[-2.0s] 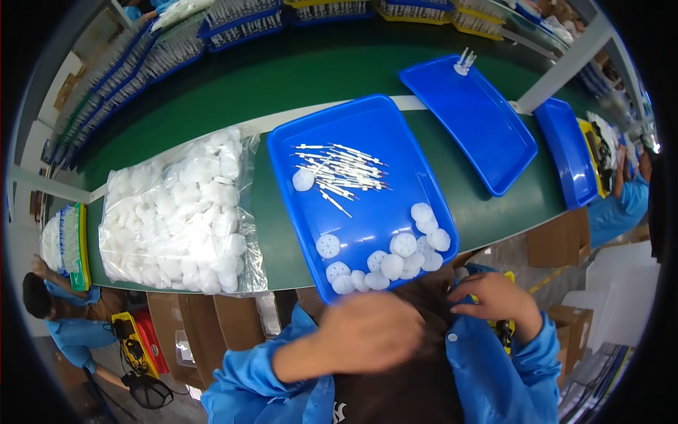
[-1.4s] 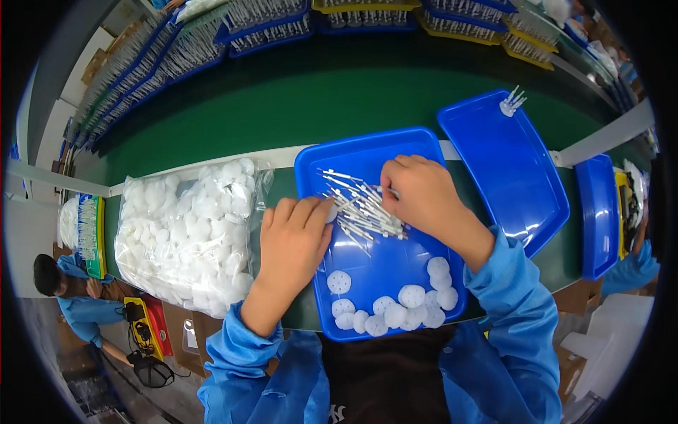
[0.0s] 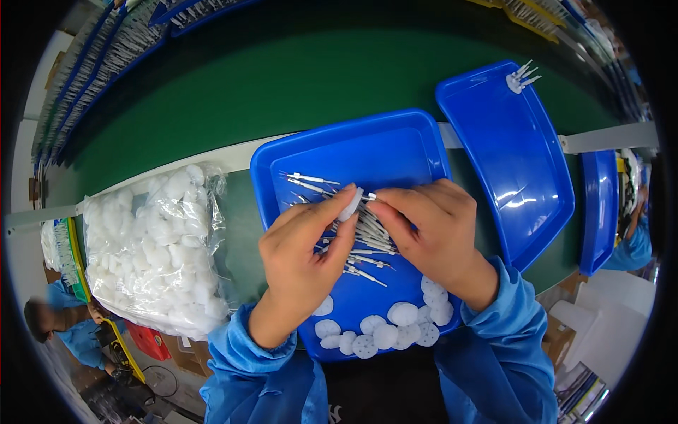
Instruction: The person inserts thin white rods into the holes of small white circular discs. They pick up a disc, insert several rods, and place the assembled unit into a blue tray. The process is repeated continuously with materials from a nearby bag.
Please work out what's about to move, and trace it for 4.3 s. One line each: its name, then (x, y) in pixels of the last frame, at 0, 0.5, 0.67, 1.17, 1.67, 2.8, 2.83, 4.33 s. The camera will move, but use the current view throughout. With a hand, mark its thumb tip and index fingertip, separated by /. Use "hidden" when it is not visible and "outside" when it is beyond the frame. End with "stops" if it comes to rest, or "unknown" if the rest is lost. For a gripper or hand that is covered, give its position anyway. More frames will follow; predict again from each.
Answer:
white perforated disc: (351, 204) (354, 205) (355, 211) (365, 222) (368, 227) (342, 203) (341, 203) (364, 220)
thin white rod: (372, 197) (391, 215) (392, 205) (359, 188) (356, 194) (369, 240) (369, 240) hidden
left hand: (348, 219)/(350, 188) (363, 225)/(346, 182) (366, 229)/(349, 192) (368, 233)/(360, 212) (373, 238)/(363, 216) (341, 217)/(344, 185) (340, 216)/(342, 184) (361, 232)/(362, 196)
right hand: (373, 206)/(384, 198) (375, 229)/(378, 207) (378, 225)/(376, 193) (372, 233)/(368, 204) (374, 235)/(372, 211) (382, 223)/(382, 208) (381, 224)/(381, 209) (378, 231)/(374, 196)

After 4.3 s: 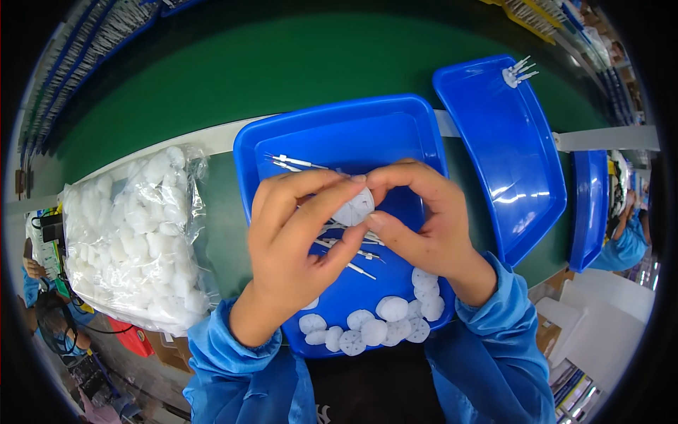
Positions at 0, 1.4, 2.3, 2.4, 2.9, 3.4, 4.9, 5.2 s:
white perforated disc: (355, 207) (321, 181) (324, 179) (325, 179) (361, 194) (368, 185) (370, 222) (302, 209)
thin white rod: hidden (342, 212) (355, 209) (356, 209) hidden hidden hidden hidden
thin white rod: hidden (412, 183) (374, 192) (375, 191) hidden hidden hidden hidden
left hand: (351, 221)/(354, 180) (325, 191)/(328, 149) (322, 193)/(325, 158) (326, 195)/(328, 159) (348, 204)/(355, 174) (371, 204)/(361, 170) (364, 234)/(365, 201) (332, 234)/(322, 180)
right hand: (369, 219)/(367, 181) (395, 196)/(399, 186) (372, 202)/(370, 183) (372, 203)/(371, 183) (380, 197)/(382, 187) (403, 174)/(401, 164) (376, 229)/(375, 196) (387, 205)/(392, 198)

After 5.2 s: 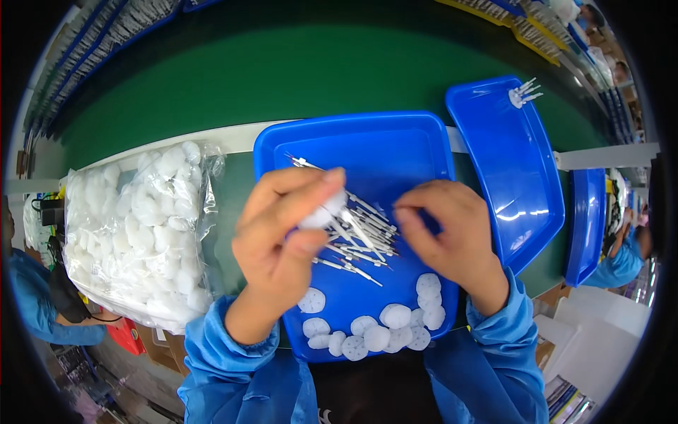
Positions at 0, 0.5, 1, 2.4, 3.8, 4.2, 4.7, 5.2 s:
white perforated disc: (323, 210) (343, 190) (342, 188) (367, 218) (355, 211) (348, 194) stops
thin white rod: hidden (393, 197) (383, 207) hidden hidden hidden hidden hidden
thin white rod: hidden hidden hidden hidden (400, 214) (386, 208) stops
left hand: (350, 235)/(344, 183) (342, 199)/(354, 162) (342, 204)/(349, 171) (368, 235)/(372, 198) (338, 234)/(372, 183) (338, 211)/(347, 177) (337, 206)/(349, 177) (343, 210)/(353, 178)
right hand: (398, 213)/(403, 205) (392, 214)/(388, 195) (385, 218)/(382, 201) (379, 227)/(381, 194) (390, 219)/(403, 204) (386, 217)/(389, 204) stops

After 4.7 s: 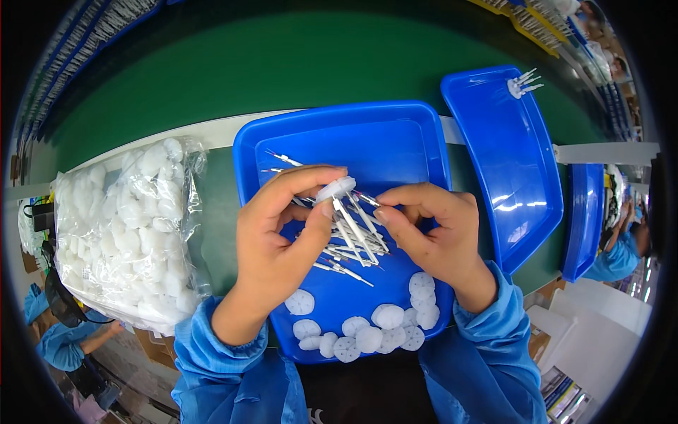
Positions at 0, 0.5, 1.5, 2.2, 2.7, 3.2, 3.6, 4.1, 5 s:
white perforated disc: (335, 190) (338, 189) (345, 199) (358, 213) (367, 223) (367, 222) (370, 223) (370, 229) (379, 197)
thin white rod: (378, 206) (383, 204) (365, 196) hidden hidden hidden hidden hidden hidden
left hand: (327, 204)/(339, 173) (333, 207)/(343, 174) (343, 218)/(346, 184) (355, 236)/(360, 190) (359, 237)/(372, 200) (359, 239)/(370, 201) (359, 237)/(372, 202) (355, 238)/(372, 201) (343, 220)/(372, 190)
right hand: (378, 212)/(380, 201) (379, 209)/(383, 199) (369, 213)/(377, 201) (376, 220)/(374, 192) (379, 218)/(383, 203) (379, 236)/(383, 205) (378, 237)/(380, 203) (377, 224)/(384, 209) (402, 219)/(403, 203)

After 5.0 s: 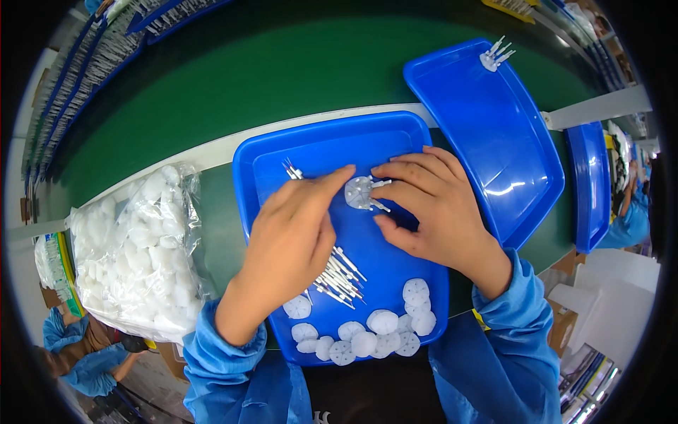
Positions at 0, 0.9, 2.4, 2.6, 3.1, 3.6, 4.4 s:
white perforated disc: (360, 193) (372, 213) (383, 222) (484, 99) (523, 123) stops
shallow blue plastic tray: (489, 138) (489, 138) (489, 138) (489, 138) (495, 136) (527, 151) (519, 193)
left hand: (326, 219)/(347, 186) (353, 219)/(355, 211) (353, 228)/(354, 213) (318, 238)/(318, 230) (338, 234)/(333, 225) (352, 206)/(343, 206) (344, 238)/(341, 212)
right hand: (386, 211)/(383, 195) (388, 211)/(386, 202) (410, 218)/(410, 214) (497, 111)/(498, 107) (488, 90)/(488, 86) (522, 131)/(519, 113) (420, 176)/(408, 159)

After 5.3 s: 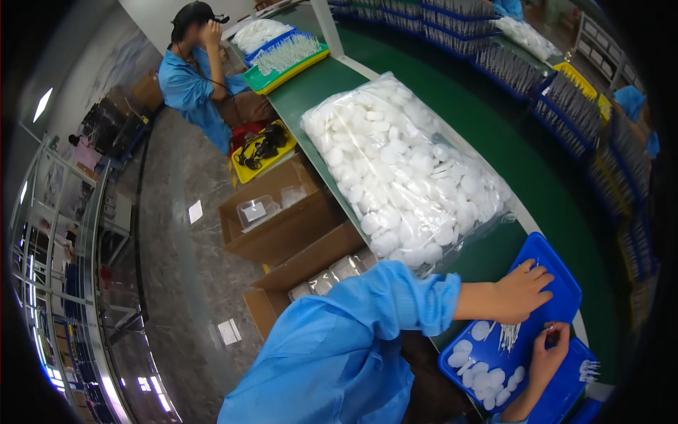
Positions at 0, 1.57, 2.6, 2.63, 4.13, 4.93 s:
white perforated disc: (481, 331) (481, 331) (532, 298) (539, 290) (548, 296) (550, 306)
thin white rod: hidden (563, 308) (559, 297) (561, 298) (551, 299) (552, 294)
left hand: (523, 310)/(544, 296) (508, 310)/(531, 293) (515, 298)/(536, 294) (526, 292)/(546, 287) (532, 306)/(552, 290) (536, 320)/(556, 298)
right hand: (543, 336)/(549, 331) (557, 315)/(560, 307) (555, 307)/(562, 296) (556, 308)/(563, 297) (548, 304)/(554, 303) (540, 318)/(555, 301)

